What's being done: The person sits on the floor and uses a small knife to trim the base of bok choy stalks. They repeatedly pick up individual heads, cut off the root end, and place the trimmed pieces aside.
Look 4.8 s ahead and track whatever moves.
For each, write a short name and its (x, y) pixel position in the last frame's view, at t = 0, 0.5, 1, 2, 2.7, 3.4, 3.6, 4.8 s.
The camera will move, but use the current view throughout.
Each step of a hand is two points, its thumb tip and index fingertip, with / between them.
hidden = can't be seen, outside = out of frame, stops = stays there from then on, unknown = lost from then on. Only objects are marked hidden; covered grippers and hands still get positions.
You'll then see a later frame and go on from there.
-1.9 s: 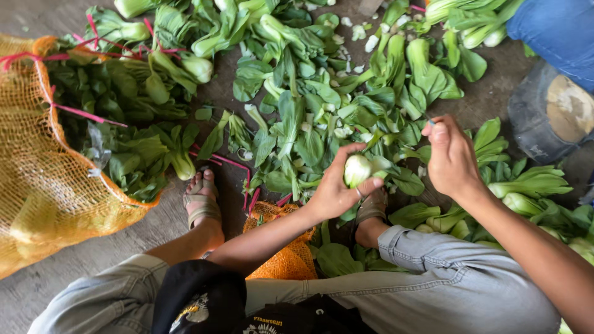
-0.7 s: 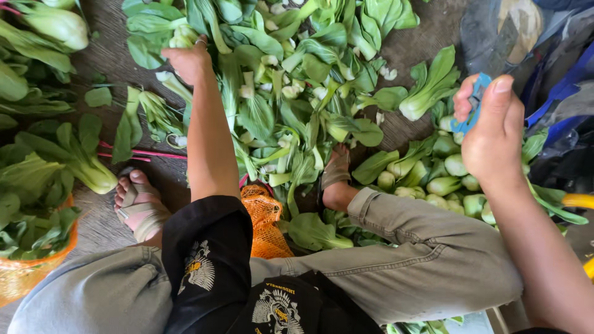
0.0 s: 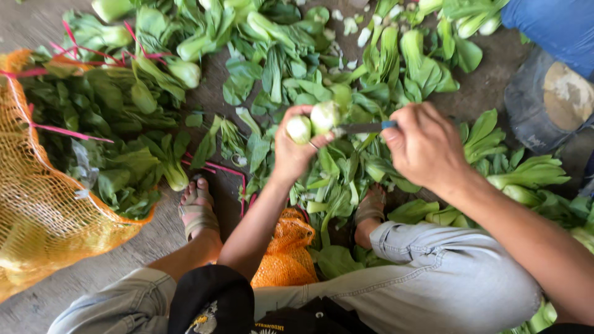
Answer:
blue-handled knife: (373, 127) (361, 131) (369, 126) (391, 116) (387, 134) (385, 138) (384, 132) hidden
small bok choy head: (299, 129) (323, 148) (325, 151) (333, 164) (328, 140) (337, 140) (350, 138) (364, 178)
medium bok choy head: (326, 116) (347, 116) (353, 121) (363, 142) (360, 132) (363, 130) (370, 127) (386, 174)
left hand: (332, 137)/(314, 110) (361, 141)/(326, 121) (361, 146)/(333, 131) (365, 160)/(350, 136) (355, 153)/(350, 124) (356, 145)/(357, 117) (338, 133)/(345, 107) (209, 102)/(230, 97)
right hand: (387, 127)/(400, 125) (368, 135)/(381, 124) (371, 132)/(387, 118) (400, 114)/(413, 111) (358, 151)/(363, 121) (362, 155)/(365, 108) (356, 156)/(376, 103) (399, 160)/(399, 146)

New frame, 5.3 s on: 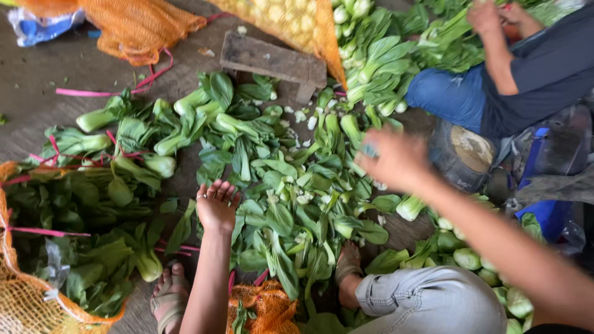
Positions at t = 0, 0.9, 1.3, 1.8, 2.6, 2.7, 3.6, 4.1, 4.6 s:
blue-handled knife: (368, 149) (417, 172) (425, 154) (425, 157) (391, 172) (392, 170) (390, 182) (358, 198) (344, 222)
large bok choy head: (236, 126) hidden hidden (238, 121) (266, 171) (275, 194) (315, 226) (290, 223) (308, 207)
left hand: (202, 187)/(218, 185) (237, 205)/(244, 203) (276, 209)/(283, 207) (254, 124)/(239, 126) (280, 208)/(276, 203) (265, 225)/(265, 229) (290, 255)/(283, 220) (263, 191)/(281, 177) (328, 227)/(291, 188)
right hand: (360, 163)/(368, 150) (415, 181)/(409, 183) (426, 166)/(414, 183) (423, 168)/(419, 184) (393, 180)/(393, 195) (393, 181)/(393, 195) (404, 198)/(405, 220) (365, 218)/(362, 214) (354, 228)/(381, 217)

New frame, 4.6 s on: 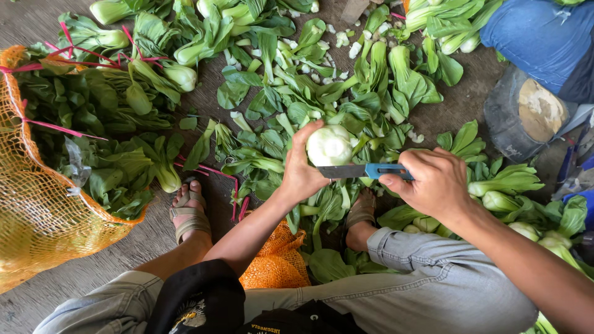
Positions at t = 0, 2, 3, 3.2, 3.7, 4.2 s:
blue-handled knife: (368, 171) hidden (448, 131) (348, 142) (355, 153) (358, 157)
large bok choy head: (331, 148) (552, 309) hidden hidden hidden hidden
bok choy head with white base: (265, 163) (253, 171) (292, 161) (310, 141) (326, 145) (336, 157)
left hand: (348, 173)/(316, 122) (250, 177)/(254, 166) (293, 176)/(292, 153) (321, 155)/(307, 123) (336, 156)/(318, 134) (348, 171)/(332, 147)
right hand: (378, 179)/(411, 173) outside/(524, 283) (421, 134)/(429, 121) (370, 150)/(372, 143) (369, 159)/(386, 152) (369, 163)/(388, 151)

